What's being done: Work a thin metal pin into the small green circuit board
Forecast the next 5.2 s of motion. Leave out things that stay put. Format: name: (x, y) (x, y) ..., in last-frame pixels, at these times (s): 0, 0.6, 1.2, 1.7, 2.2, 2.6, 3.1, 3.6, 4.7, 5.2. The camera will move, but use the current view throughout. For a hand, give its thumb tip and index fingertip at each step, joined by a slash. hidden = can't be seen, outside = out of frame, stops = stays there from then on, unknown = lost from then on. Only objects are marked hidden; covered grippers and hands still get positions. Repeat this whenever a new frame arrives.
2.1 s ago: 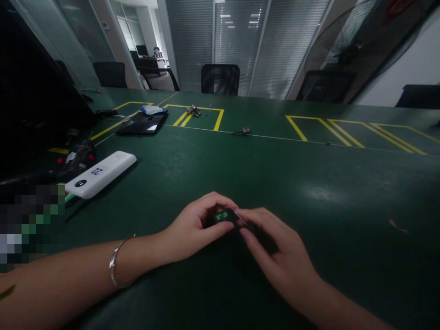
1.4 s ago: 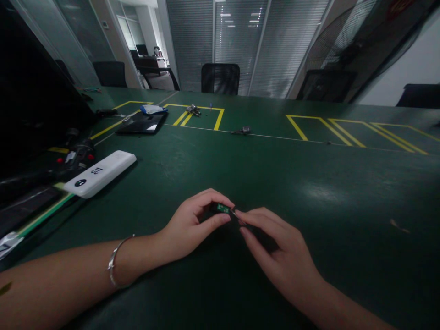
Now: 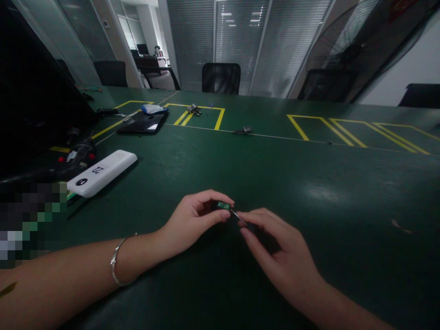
small green circuit board: (223, 205) (231, 214) (228, 208) (228, 210) (229, 209) (219, 209) (228, 224) (238, 240) (246, 237) (245, 225)
thin metal pin tool with dark handle: (244, 223) (245, 221) (245, 222) (244, 225) (244, 224) (243, 223) (249, 220) (249, 221) (243, 225) (257, 224)
small black plastic housing: (216, 204) (227, 212) (221, 205) (221, 206) (222, 208) (228, 212) hidden hidden (228, 209) (234, 218)
left hand: (230, 216)/(235, 205) (231, 220)/(239, 205) (226, 212)/(234, 205) (225, 213)/(236, 208) (226, 214)/(235, 207) (226, 214)/(235, 206) (227, 220)/(240, 218) (229, 231)/(247, 227) (230, 225)/(234, 202) (232, 232)/(241, 207)
right hand: (246, 232)/(233, 219) (244, 228)/(234, 220) (247, 230)/(234, 216) (248, 234)/(232, 220) (245, 232)/(230, 217) (246, 233)/(232, 218) (247, 227)/(237, 214) (247, 226)/(238, 215) (246, 245)/(244, 236) (246, 232)/(254, 223)

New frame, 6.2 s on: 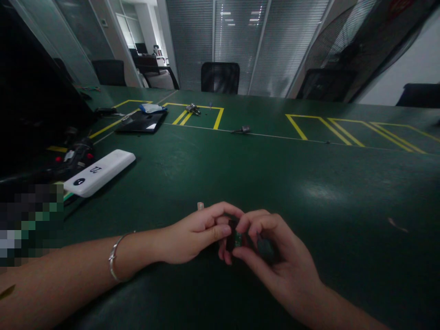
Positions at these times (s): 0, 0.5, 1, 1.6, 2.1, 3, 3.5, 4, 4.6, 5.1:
small green circuit board: (238, 239) (233, 233) (228, 228) (229, 210) (225, 207) (226, 208) (228, 211) (223, 203) (229, 210) (226, 202)
thin metal pin tool with dark handle: (252, 231) (249, 235) (255, 227) (247, 220) (243, 221) stops
small black plastic housing: (232, 234) (231, 227) (229, 221) (233, 213) (217, 206) (231, 215) (233, 219) (215, 201) hidden hidden
left hand: (237, 228)/(248, 222) (240, 243)/(254, 230) (232, 239)/(246, 226) (227, 207)/(238, 204) (229, 215)/(233, 207) (229, 217)/(235, 209) (230, 220)/(237, 212) (227, 212)/(232, 200) (228, 208)/(232, 199) (226, 207)/(233, 197)
right hand: (240, 247)/(252, 243) (234, 250)/(246, 246) (244, 237)/(246, 231) (245, 227)/(235, 212) (244, 229)/(233, 214) (244, 229)/(232, 214) (244, 231)/(231, 217) (244, 230)/(234, 215) (244, 231)/(233, 217) (243, 229)/(233, 221)

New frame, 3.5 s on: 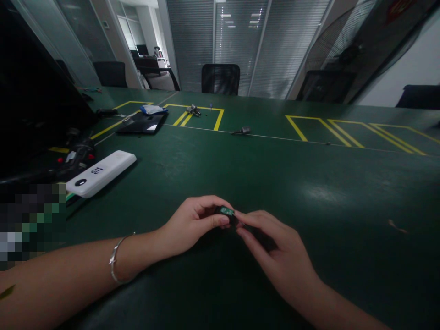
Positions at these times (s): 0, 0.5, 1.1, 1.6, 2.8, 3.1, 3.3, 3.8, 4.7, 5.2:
small green circuit board: (228, 212) (222, 204) (228, 211) (225, 203) (226, 207) (226, 208) (226, 209) (229, 213) (227, 209) (229, 209)
small black plastic housing: (232, 220) (215, 202) hidden hidden (219, 203) (218, 204) (219, 207) (221, 209) (219, 207) (225, 213)
left hand: (229, 221)/(236, 213) (226, 213)/(232, 201) (227, 209)/(231, 200) (226, 208)/(232, 198) (226, 210)/(228, 201) (226, 210)/(227, 202) (227, 217)/(233, 207) (228, 217)/(234, 209) (229, 218)/(230, 207) (227, 209)/(229, 199)
right hand: (243, 232)/(230, 218) (243, 230)/(233, 216) (242, 232)/(232, 218) (241, 230)/(232, 222) (242, 233)/(232, 224) (243, 233)/(233, 223) (244, 231)/(234, 222) (243, 230)/(233, 223) (241, 231)/(235, 228) (240, 237)/(233, 232)

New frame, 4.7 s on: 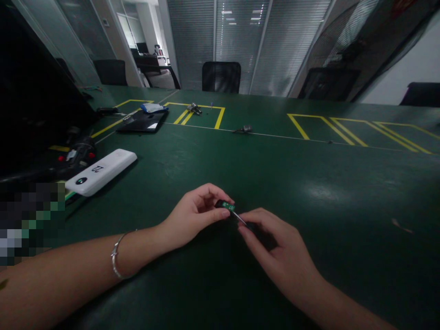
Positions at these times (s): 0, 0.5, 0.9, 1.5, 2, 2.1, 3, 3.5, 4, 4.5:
small green circuit board: (228, 206) (230, 206) (239, 205) (232, 208) (226, 204) (226, 204) (231, 208) stops
small black plastic housing: (220, 204) (226, 210) (232, 208) (230, 212) (220, 202) (220, 202) (226, 208) (225, 207) (221, 207) (228, 214)
left hand: (230, 215)/(231, 204) (228, 206)/(230, 196) (231, 211)/(242, 203) (231, 213)/(239, 206) (224, 207)/(231, 202) (224, 208)/(232, 203) (226, 209)/(235, 204) (226, 210)/(234, 203) (228, 213)/(235, 207) (227, 211)/(232, 205)
right hand: (243, 228)/(236, 226) (242, 235)/(234, 229) (242, 233)/(233, 227) (242, 237)/(231, 231) (246, 226)/(237, 223) stops

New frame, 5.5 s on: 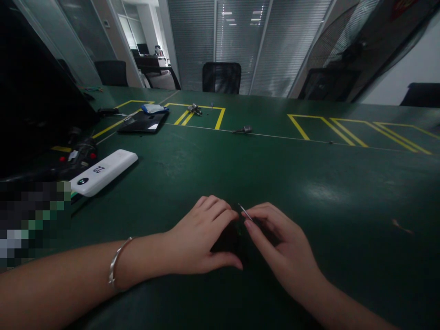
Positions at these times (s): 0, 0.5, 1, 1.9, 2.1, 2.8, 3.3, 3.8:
small green circuit board: hidden hidden (246, 217) (239, 227) (238, 225) (230, 215) (230, 209) (228, 205)
thin metal pin tool with dark handle: (250, 217) (248, 220) (268, 215) (258, 222) (259, 222) (260, 219) (254, 218) (245, 220)
small black plastic housing: (231, 216) (230, 217) (236, 217) (233, 223) (234, 222) (235, 214) (237, 211) (221, 204)
left hand: (247, 277)/(243, 223) (233, 233)/(239, 208) (235, 232)/(243, 209) (241, 248)/(247, 218) (240, 247)/(251, 215) (231, 221)/(244, 206) (230, 212)/(240, 203) (231, 213)/(239, 202)
right hand: (249, 224)/(243, 223) (248, 237)/(240, 229) (251, 224)/(257, 224) (243, 234)/(244, 232) (242, 232)/(243, 230) (249, 225)/(244, 222) (253, 226)/(241, 209) (248, 229)/(233, 210)

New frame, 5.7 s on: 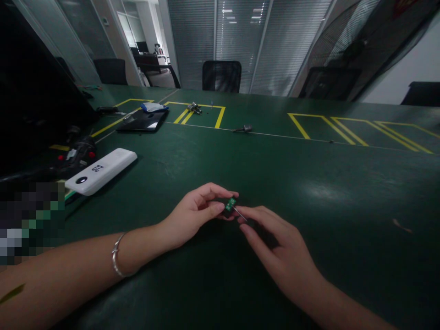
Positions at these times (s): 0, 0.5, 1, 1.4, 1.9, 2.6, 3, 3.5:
small black plastic housing: hidden (220, 200) (232, 214) (232, 215) (234, 217) hidden hidden hidden
left hand: (227, 208)/(234, 197) (228, 207)/(232, 199) (229, 211)/(234, 206) (230, 210)/(234, 204) (231, 212)/(235, 206) (225, 202)/(231, 202) (233, 231)/(239, 235) (244, 266)/(232, 220)

